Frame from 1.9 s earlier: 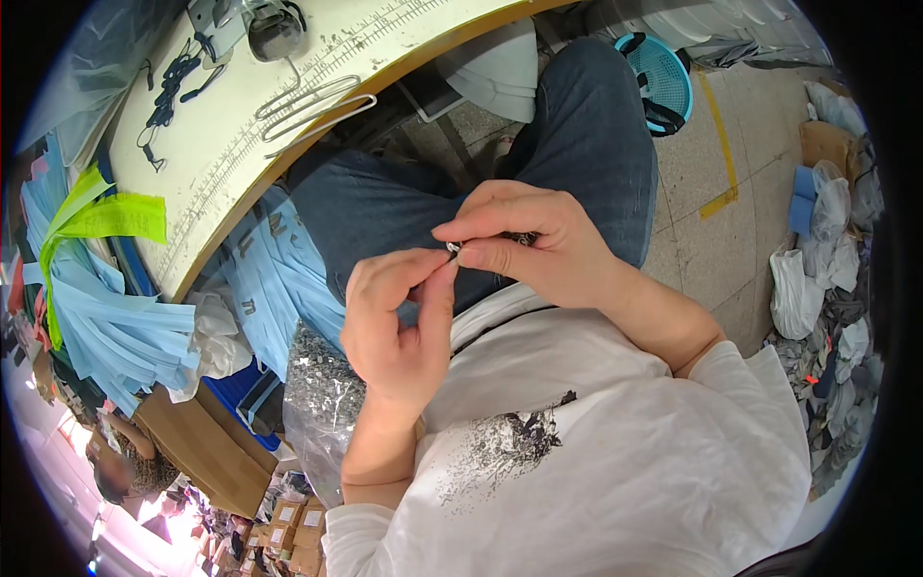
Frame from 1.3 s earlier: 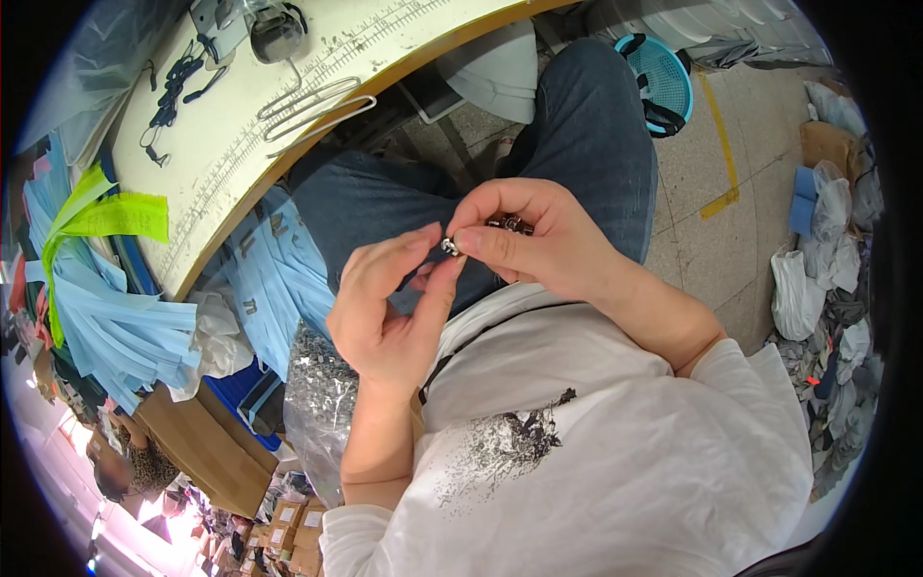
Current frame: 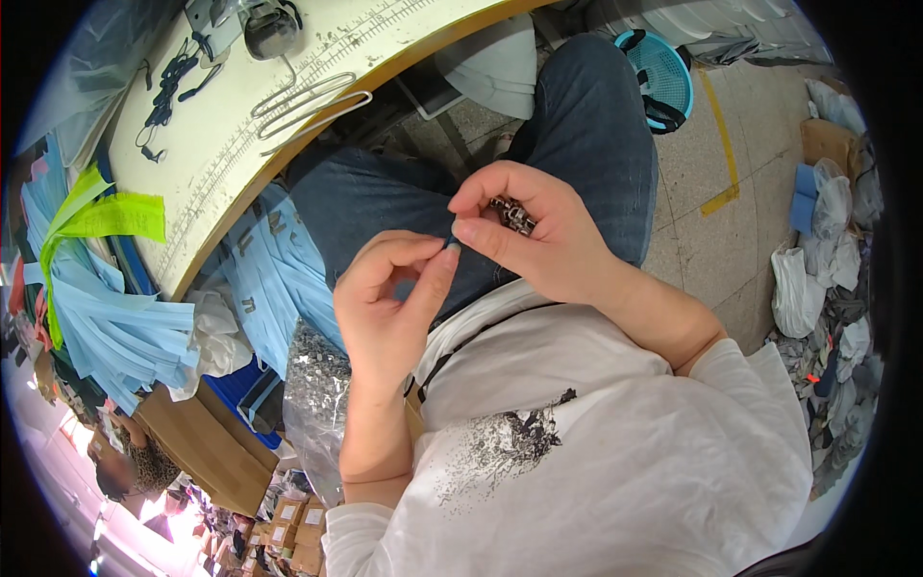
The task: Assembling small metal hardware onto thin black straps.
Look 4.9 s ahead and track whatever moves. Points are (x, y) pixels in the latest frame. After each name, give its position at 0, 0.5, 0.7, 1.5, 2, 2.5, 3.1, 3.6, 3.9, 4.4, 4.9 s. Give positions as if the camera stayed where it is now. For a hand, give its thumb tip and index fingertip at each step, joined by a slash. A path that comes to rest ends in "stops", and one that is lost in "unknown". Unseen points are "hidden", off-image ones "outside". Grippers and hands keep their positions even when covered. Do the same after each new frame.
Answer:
handful of small metal hardware: (513, 216) (516, 218) (508, 222) (517, 222) (523, 222) (503, 240) (519, 242) (509, 226) (502, 215) (516, 225) (524, 236)
thin black strap: hidden hidden hidden hidden hidden hidden hidden (429, 249) (439, 255) (459, 258) (436, 268)
left hand: (450, 262)/(436, 249) (443, 258)/(432, 244) (443, 256)/(435, 236) (447, 284)/(431, 257) (282, 79)/(246, 52) (194, 77)/(182, 59) (224, 198)/(222, 174) (424, 264)/(421, 237) (431, 270)/(428, 245) (445, 272)/(439, 258) (442, 268)/(438, 264)
right hand: (465, 233)/(457, 213) (464, 243)/(460, 213) (459, 253)/(454, 228) (479, 198)/(469, 206) (498, 191)/(489, 195) (477, 193)/(465, 215) (493, 188)/(484, 223) (480, 206)/(459, 230) (481, 222)/(460, 229) (475, 277)/(485, 239) (472, 270)/(472, 247)

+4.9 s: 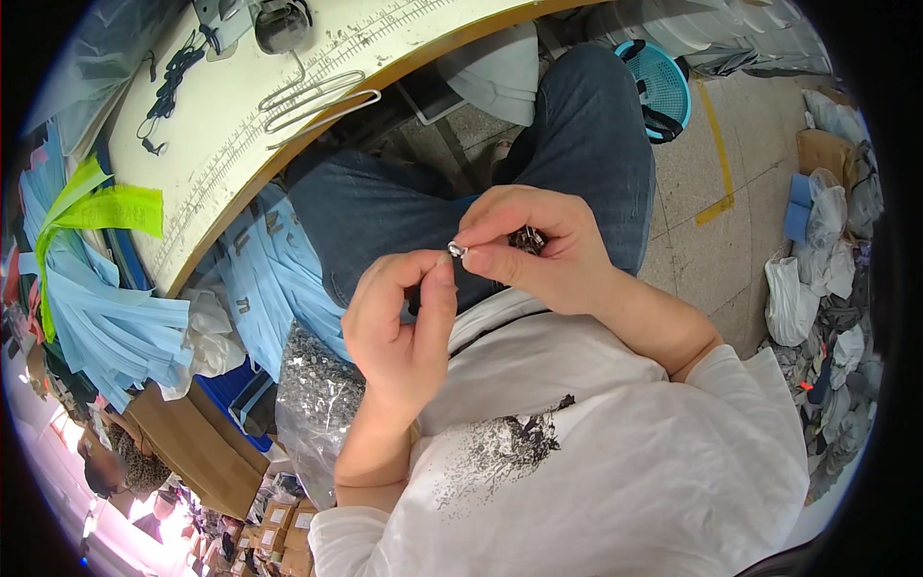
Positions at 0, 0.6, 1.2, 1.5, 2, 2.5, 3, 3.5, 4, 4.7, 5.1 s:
handful of small metal hardware: (526, 239) (528, 243) (524, 238) (515, 231) (513, 232) (516, 218) (522, 245) (528, 222) (533, 227) (529, 224) (517, 225)
thin black strap: (437, 270) (438, 268) (447, 248) (448, 252) (441, 279) (445, 270) (445, 265) (456, 250) (458, 253) (455, 243) (456, 237)
small silver metal clasp: (457, 250) (455, 247) (453, 244) (455, 248) (460, 252) (444, 267) (433, 271) hidden hidden hidden hidden
left hand: (444, 270)/(439, 265) (444, 267)/(438, 262) (442, 263)/(435, 245) (452, 264)/(441, 241) (458, 266)/(443, 251) (456, 270)/(432, 265) (443, 275)/(434, 256) (458, 273)/(443, 254) (452, 278)/(445, 257) (443, 263)/(438, 244) (446, 268)/(437, 247)
right hand: (474, 272)/(475, 249) (469, 265)/(460, 240) (467, 266)/(454, 237) (469, 247)/(454, 235) (471, 241)/(452, 243) (476, 221)/(465, 223) (473, 264)/(463, 247) (472, 242)/(472, 222) (475, 249)/(477, 230) (475, 237)/(474, 209) (470, 244)/(460, 227)

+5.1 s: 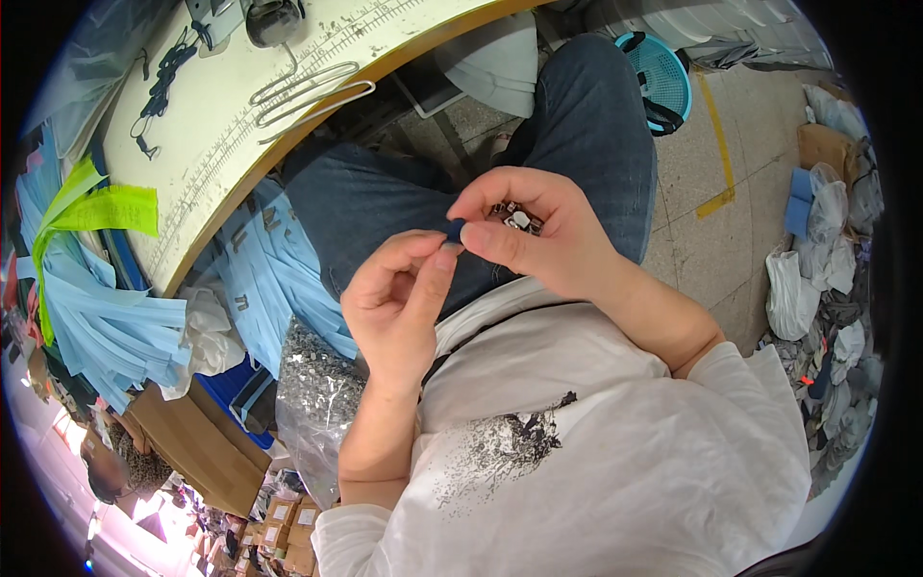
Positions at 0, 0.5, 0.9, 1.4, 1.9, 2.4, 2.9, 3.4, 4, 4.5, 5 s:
handful of small metal hardware: (518, 218) (515, 211) (521, 220) (528, 231) (529, 243) (518, 256) (514, 266) (516, 260) (528, 253) (533, 254) (521, 239)
thin black strap: (454, 231) (450, 231) (451, 247) (432, 246) hidden hidden hidden hidden hidden hidden hidden
small silver metal clasp: hidden (441, 241) (430, 283) (421, 278) hidden hidden hidden hidden hidden hidden hidden
thin black strap: hidden hidden hidden hidden hidden hidden hidden hidden (419, 224) (439, 238) (451, 241)
small silver metal clasp: hidden hidden hidden hidden hidden hidden hidden hidden (466, 218) (471, 209) (462, 241)
left hand: (445, 262)/(435, 241) (454, 254)/(433, 235) (450, 295)/(426, 268) (428, 310)/(393, 255) unknown
right hand: (469, 238)/(459, 220) (471, 220)/(466, 217) (481, 200)/(468, 214) (488, 194)/(479, 199) (496, 210)/(484, 205) (482, 221)/(466, 256) (469, 238)/(453, 252) (473, 224)/(455, 237) (481, 197)/(456, 210) (489, 196)/(453, 212) (472, 234)/(446, 240)

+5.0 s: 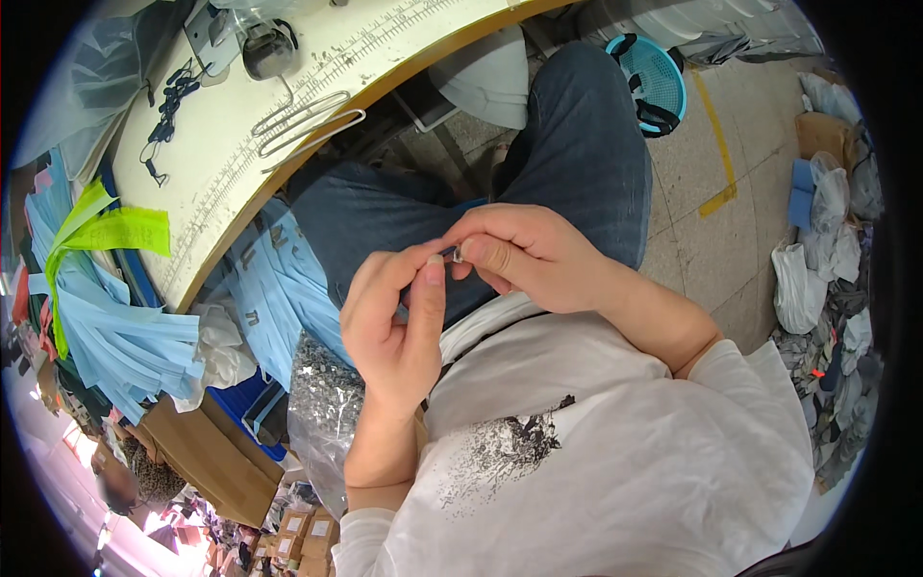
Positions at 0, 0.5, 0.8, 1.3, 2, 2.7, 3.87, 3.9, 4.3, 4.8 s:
handful of small metal hardware: (512, 250) (500, 236) (506, 230) (506, 231) (518, 232) hidden (510, 224) stops
thin black strap: (446, 255) (430, 252) (435, 260) (447, 262) (429, 275) (444, 265) (458, 250) (458, 250) (461, 245) (456, 252)
left hand: (431, 266)/(431, 250) (424, 277)/(417, 256) (434, 282)/(423, 262) (443, 285)/(431, 268) (447, 272)/(427, 255) (453, 277)/(434, 258) (455, 269)/(444, 256) (455, 270)/(444, 257) (456, 276)/(452, 253) (451, 274)/(442, 254)
right hand: (465, 248)/(442, 254) (474, 251)/(466, 255) (476, 239)/(466, 245) (471, 250)/(459, 247) (468, 246)/(455, 241) (477, 217)/(473, 230) (468, 235)/(461, 211) (469, 235)/(460, 210) (473, 228)/(463, 212) (469, 238)/(460, 215)

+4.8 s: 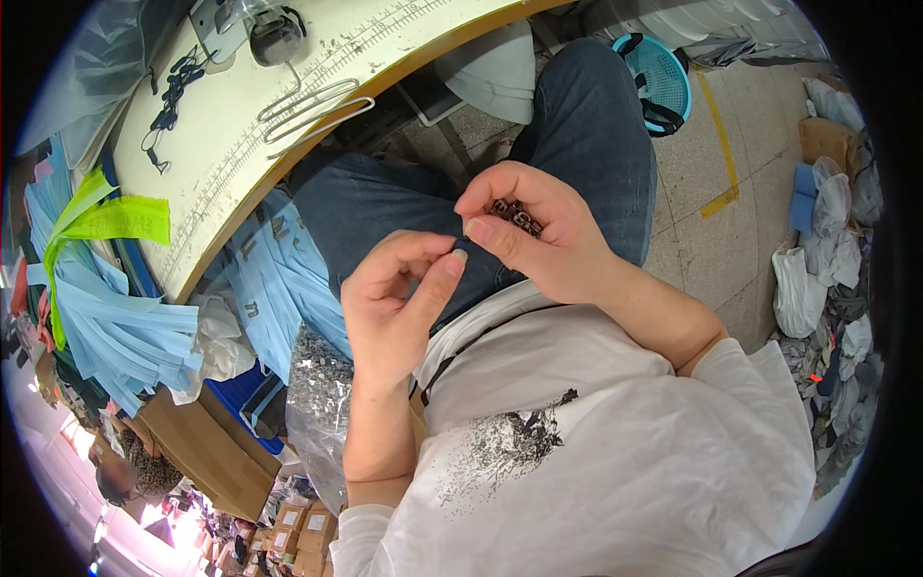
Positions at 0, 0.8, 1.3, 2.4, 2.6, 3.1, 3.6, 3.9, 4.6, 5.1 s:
handful of small metal hardware: (515, 216) (506, 228) (519, 211) hidden hidden (509, 251) (507, 249) (510, 247) (486, 242) hidden
right hand: (476, 230)/(466, 207) (465, 245)/(455, 234) (483, 219)/(472, 222) (491, 229)/(477, 220) (494, 205)/(480, 211) (480, 206)/(474, 236) (476, 209)/(472, 234) (476, 207)/(473, 230) (459, 219)/(448, 233) (445, 216)/(435, 230)

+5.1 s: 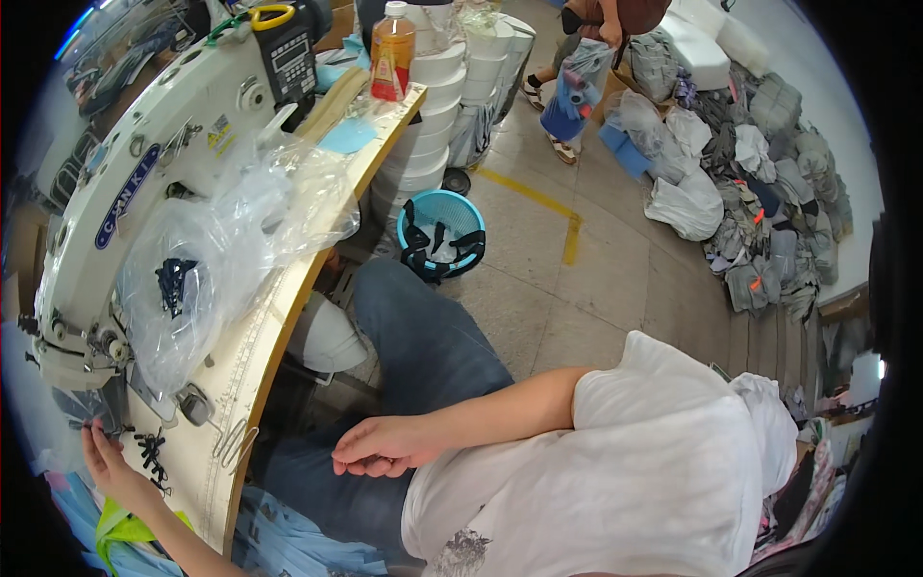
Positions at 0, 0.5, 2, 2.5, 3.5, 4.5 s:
handful of small metal hardware: hidden hidden (383, 453) (385, 457) (365, 445) (366, 443)
thin black strap: hidden (123, 478) (349, 470) stops
left hand: (95, 437)/(88, 423) (119, 471)/(118, 461) (350, 487)/(346, 482) (354, 484)/(339, 477) (354, 488)/(339, 481) (353, 477)/(336, 471)

